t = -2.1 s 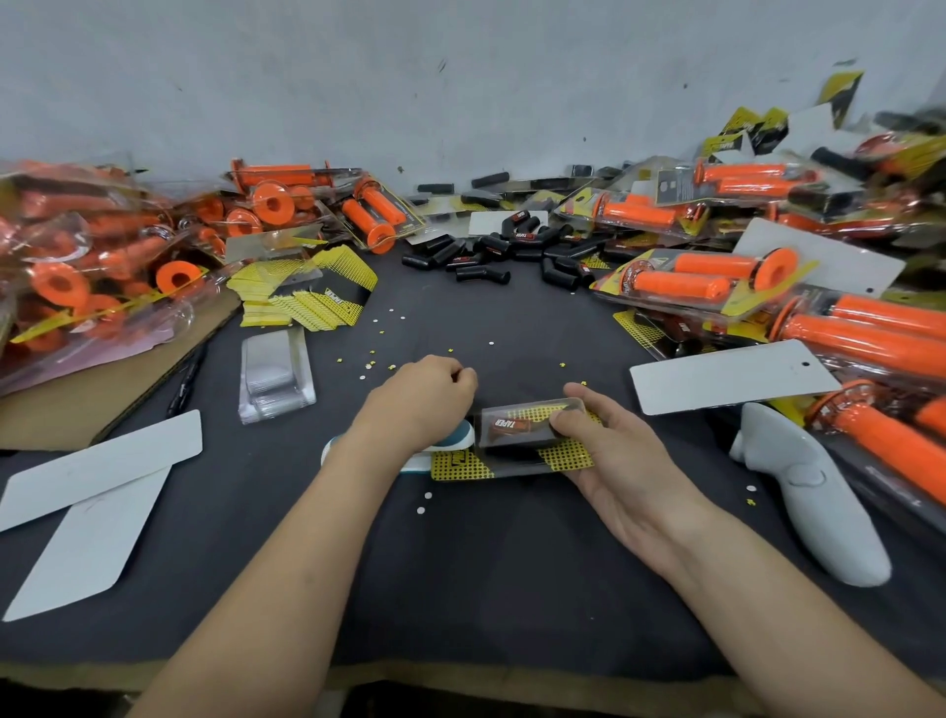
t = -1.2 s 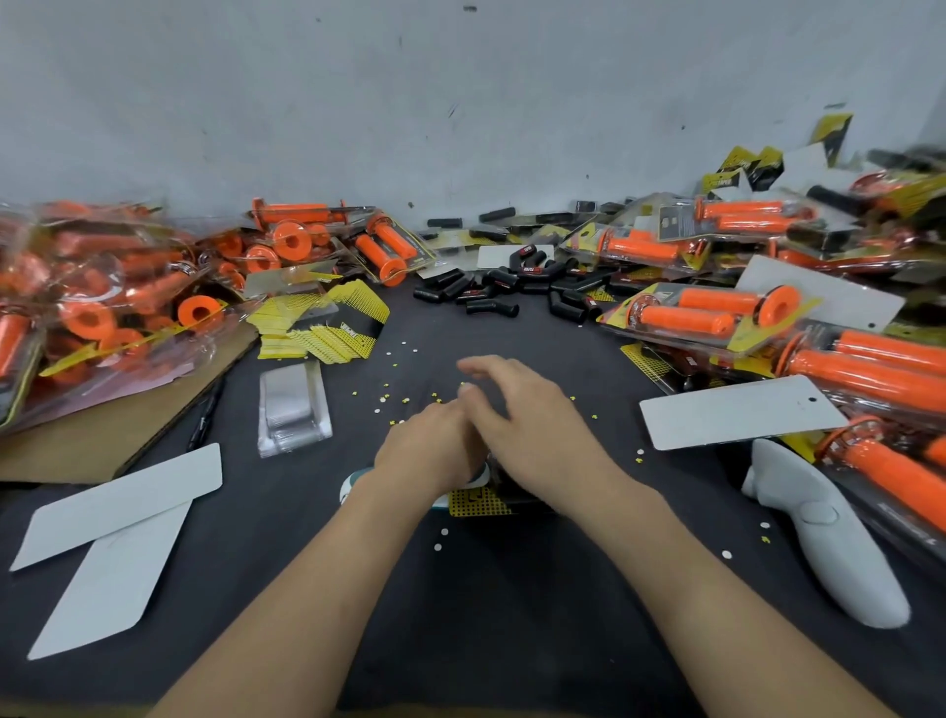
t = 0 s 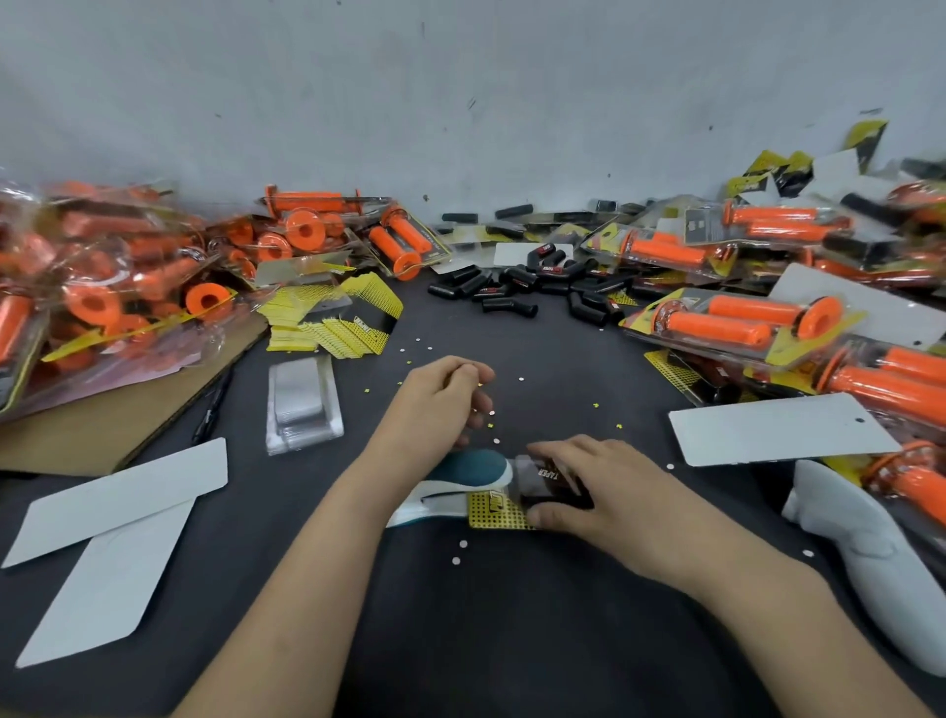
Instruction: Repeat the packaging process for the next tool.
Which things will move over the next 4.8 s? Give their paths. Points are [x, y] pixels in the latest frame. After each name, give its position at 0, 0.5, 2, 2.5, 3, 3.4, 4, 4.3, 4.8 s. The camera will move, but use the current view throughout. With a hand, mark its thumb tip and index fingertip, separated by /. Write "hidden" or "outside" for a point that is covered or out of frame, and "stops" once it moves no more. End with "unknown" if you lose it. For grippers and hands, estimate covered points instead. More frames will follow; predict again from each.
yellow-black packaged tool: [544, 489] [584, 424] hidden hidden hidden hidden hidden hidden hidden
clear plastic blister shell: [303, 401] [303, 401] [303, 401] [303, 401] [303, 401] [294, 409] [305, 399] [303, 399] [372, 324]
left hand: [465, 368]/[493, 378] [538, 389]/[534, 423] [510, 312]/[517, 311] [374, 295]/[358, 288] [340, 289]/[327, 270] [306, 360]/[283, 376] [319, 341]/[308, 358] [317, 340]/[298, 351] [378, 273]/[379, 294]
right hand: [518, 508]/[518, 440] [570, 452]/[579, 389] [615, 336]/[608, 304] [522, 370]/[513, 365] [511, 371]/[504, 369] [511, 374]/[503, 371] [508, 379]/[500, 374] [510, 373]/[500, 370] [497, 334]/[485, 331]

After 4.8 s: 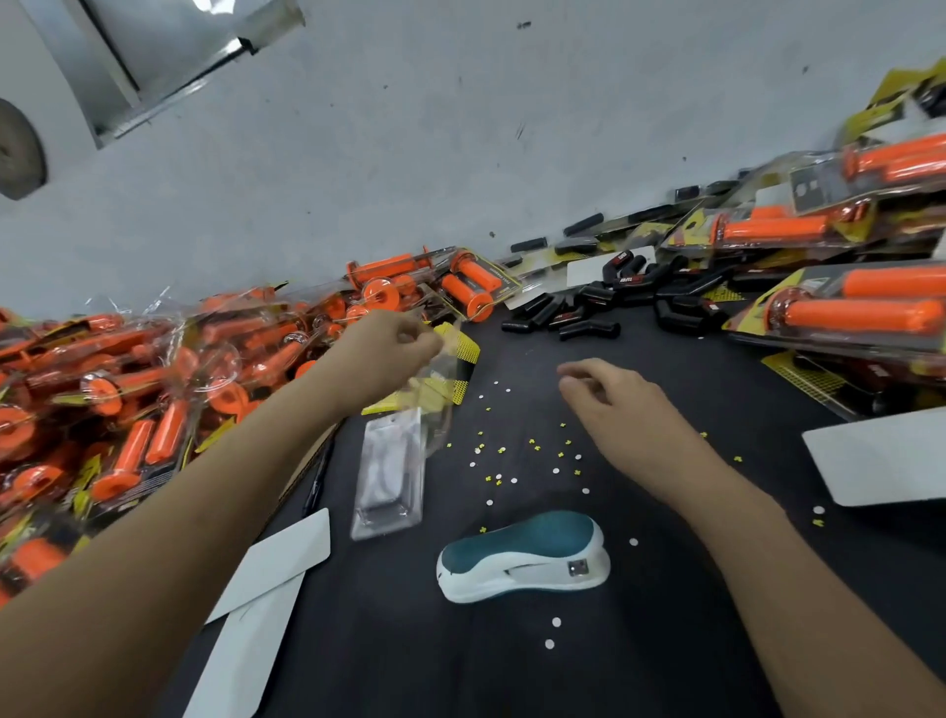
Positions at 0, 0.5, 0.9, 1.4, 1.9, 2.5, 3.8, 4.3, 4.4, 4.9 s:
clear plastic blister shell: [429, 392] [608, 403] [653, 445] [677, 468] stops
black angled tool with red label: [588, 330] [588, 330] [588, 330] [611, 323] [655, 382] [659, 435] [671, 477] stops
left hand: [434, 335]/[440, 354] [568, 365]/[554, 350] [573, 343]/[571, 340] [589, 310]/[589, 333] [616, 360]/[634, 405] [636, 436]/[633, 422] [536, 377]/[539, 376] [427, 388]/[445, 368] [426, 388]/[441, 373] [442, 384]/[455, 371]
right hand: [565, 375]/[553, 372] [632, 372]/[606, 361] [660, 408]/[625, 414] [681, 369]/[660, 351] [706, 355]/[693, 324] [753, 393]/[711, 370] [734, 412]/[703, 390] [714, 392]/[691, 373] [715, 392]/[692, 372] [725, 383]/[698, 366]

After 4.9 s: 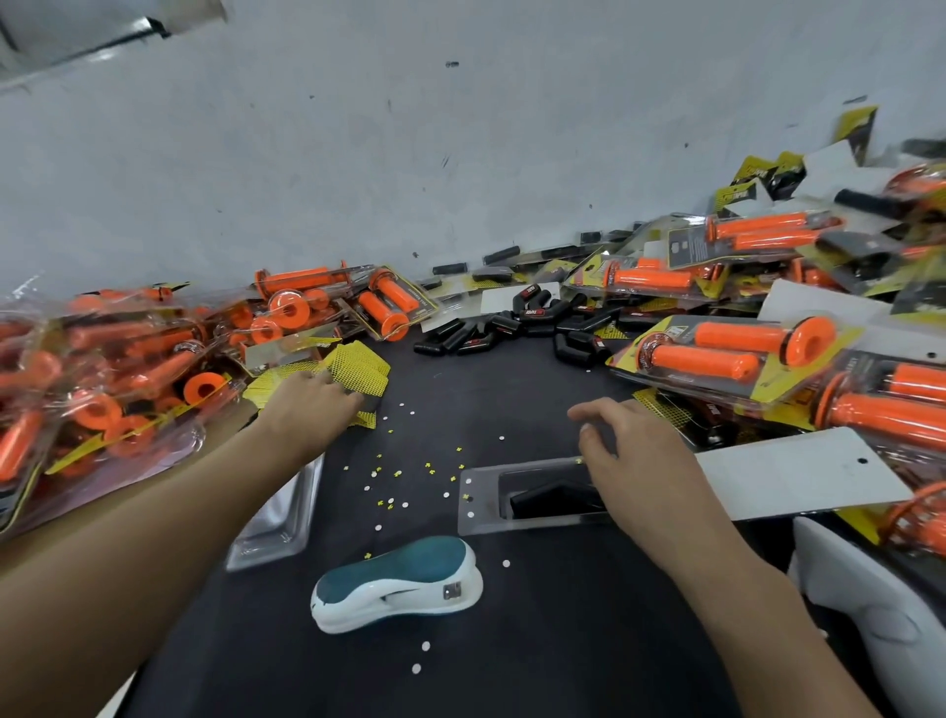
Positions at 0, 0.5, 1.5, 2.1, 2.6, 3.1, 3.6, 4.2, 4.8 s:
clear plastic blister shell: [538, 494] [538, 494] [510, 498] [543, 492] [542, 492] [545, 491] [548, 493] [549, 492] [517, 493]
black angled tool with red label: [554, 499] [554, 499] [554, 499] hidden hidden hidden hidden [594, 487] hidden
yellow-black backing card with white back: [334, 382] [413, 398] [382, 438] [427, 481] [418, 477] [421, 480] [440, 484] [466, 491] [521, 486]
left hand: [343, 405]/[358, 393] [342, 397]/[358, 414] [291, 430]/[312, 451] [341, 448]/[356, 464] [332, 437]/[345, 432] [338, 445]/[349, 449] [360, 454]/[371, 457] [374, 458]/[366, 495] [429, 454]/[420, 492]
right hand: [588, 418]/[570, 401] [576, 408]/[550, 382] [511, 472]/[499, 457] [506, 488]/[506, 462] [507, 492]/[505, 464] [507, 492]/[505, 463] [508, 490]/[505, 455] [624, 450]/[600, 405] [617, 451]/[581, 416]

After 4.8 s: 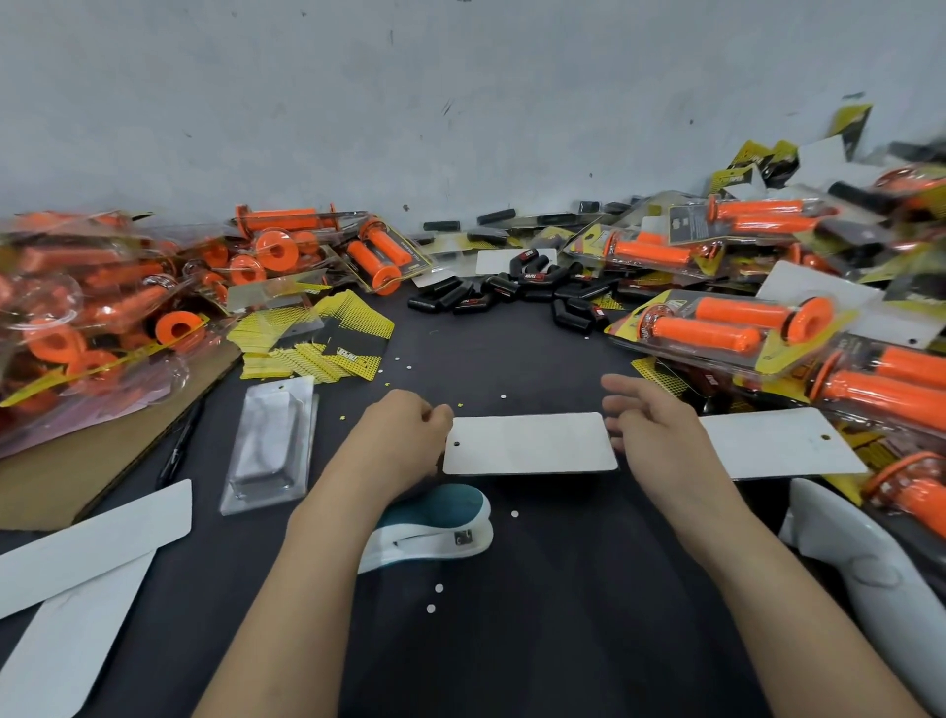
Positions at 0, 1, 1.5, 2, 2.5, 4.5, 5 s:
clear plastic blister shell: [532, 447] [558, 443] [596, 514] [561, 520] [535, 518] [497, 579] [497, 579]
black angled tool with red label: hidden [564, 427] [600, 491] [566, 497] [541, 495] hidden hidden
yellow-black backing card with white back: [529, 443] [557, 458] [597, 531] [561, 532] [535, 536] [486, 599] [486, 599]
left hand: [437, 407]/[424, 444] [463, 424]/[468, 425] [441, 413]/[454, 410] [463, 408]/[469, 428] [470, 411]/[472, 439] [454, 460]/[449, 446] unknown
right hand: [627, 412]/[596, 376] [606, 403]/[592, 409] [635, 459]/[620, 436] [605, 466]/[589, 444] [578, 470]/[565, 443] [383, 398]/[372, 412] [373, 434]/[378, 458]

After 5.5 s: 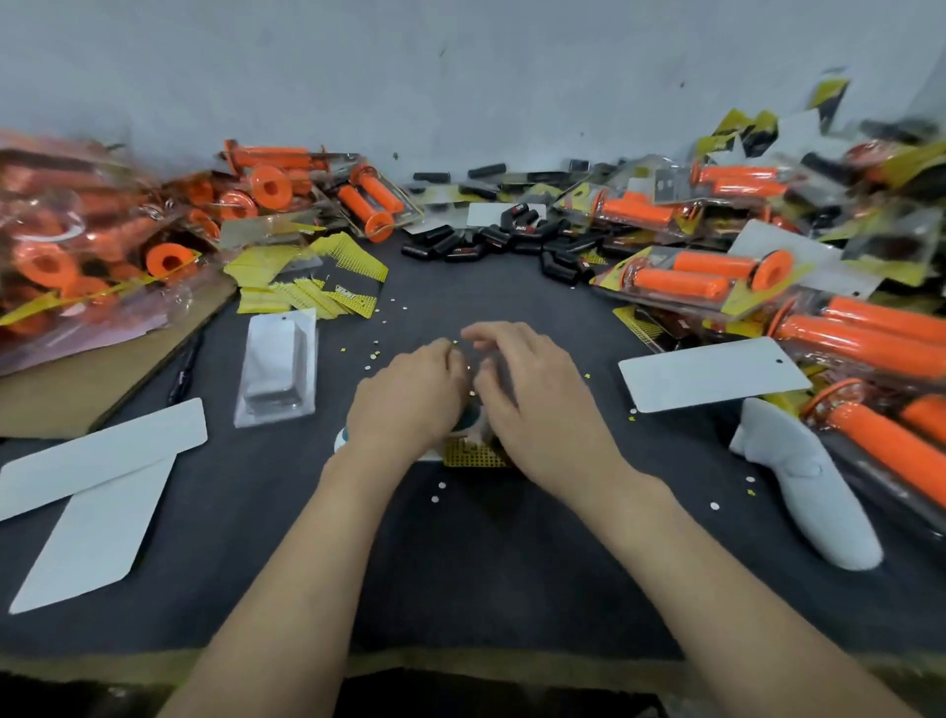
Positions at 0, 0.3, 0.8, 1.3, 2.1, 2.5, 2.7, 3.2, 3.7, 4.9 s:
teal and white hole punch: [411, 435] [429, 428] [417, 428] stops
clear plastic blister shell: [495, 444] [518, 422] [552, 360] [530, 315] [751, 224] outside outside hidden hidden hidden
black angled tool with red label: hidden [527, 413] [562, 360] [542, 328] [759, 215] outside outside hidden hidden hidden
yellow-black backing card with white back: [488, 452] [512, 431] [545, 361] [525, 313] [752, 228] outside outside hidden hidden hidden
white backing card with punched hole: [712, 373] [712, 373] [712, 373] [698, 379] [678, 389] stops
clear plastic blister shell: [276, 367] [276, 367] [276, 367] [276, 367] [276, 367] [276, 367] [276, 367] [276, 367] [273, 366] [362, 333]
left hand: [450, 352]/[462, 365] [448, 342]/[470, 359] [470, 322]/[478, 356] [476, 325]/[484, 340] [665, 261]/[668, 256] [917, 178]/[905, 196] [803, 191]/[803, 203] [409, 264]/[417, 263] [290, 329]/[252, 334] [366, 305]/[367, 297]
right hand: [482, 363]/[464, 336] [498, 424]/[502, 378] [538, 385]/[549, 330] [522, 351]/[545, 277] [779, 254]/[758, 244] unknown

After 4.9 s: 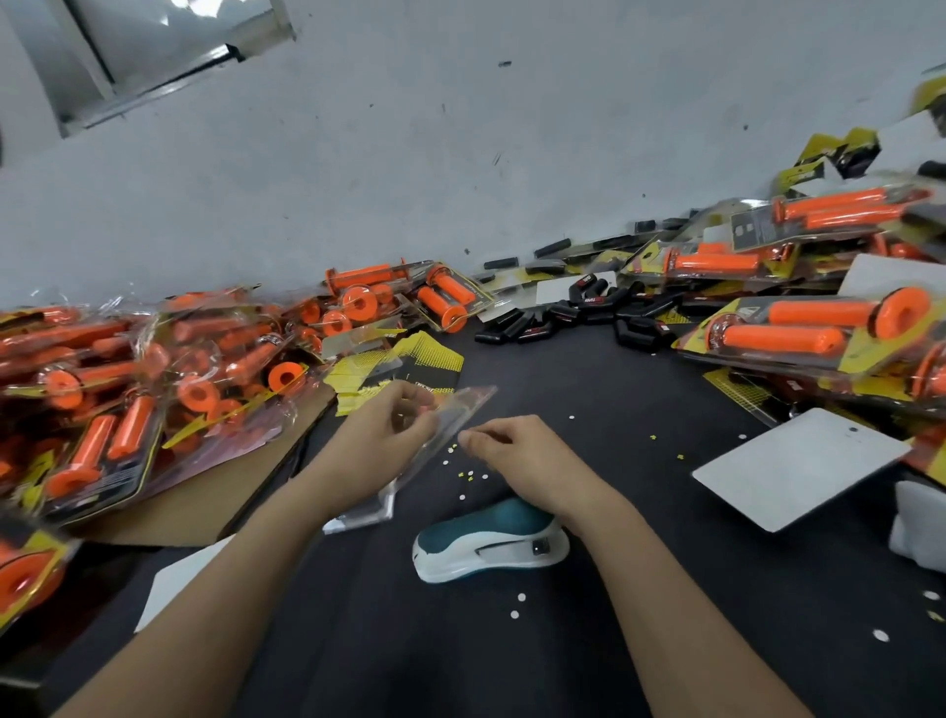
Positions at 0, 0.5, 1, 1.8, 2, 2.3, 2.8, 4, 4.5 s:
clear plastic blister shell: [436, 434] [426, 440] [430, 442] [470, 372] [571, 402] [624, 443] [638, 456] [617, 438] [617, 438]
clear plastic blister shell: [432, 440] [435, 445] [445, 446] [443, 488] [434, 491] stops
black angled tool with red label: hidden hidden hidden hidden hidden hidden [511, 331] [583, 393] [590, 401]
left hand: [434, 411]/[435, 403] [417, 424]/[422, 410] [418, 427]/[426, 414] [453, 370]/[473, 367] [546, 379]/[565, 387] [526, 349]/[509, 338] [552, 338]/[529, 311] [543, 395]/[554, 362] [608, 389]/[609, 363]
right hand: [460, 430]/[454, 439] [452, 435]/[443, 435] [448, 443]/[441, 440] [509, 358]/[493, 393] [584, 388]/[567, 386] [616, 419]/[614, 428] [592, 415]/[591, 430] [614, 390]/[600, 372] [612, 361]/[610, 340]

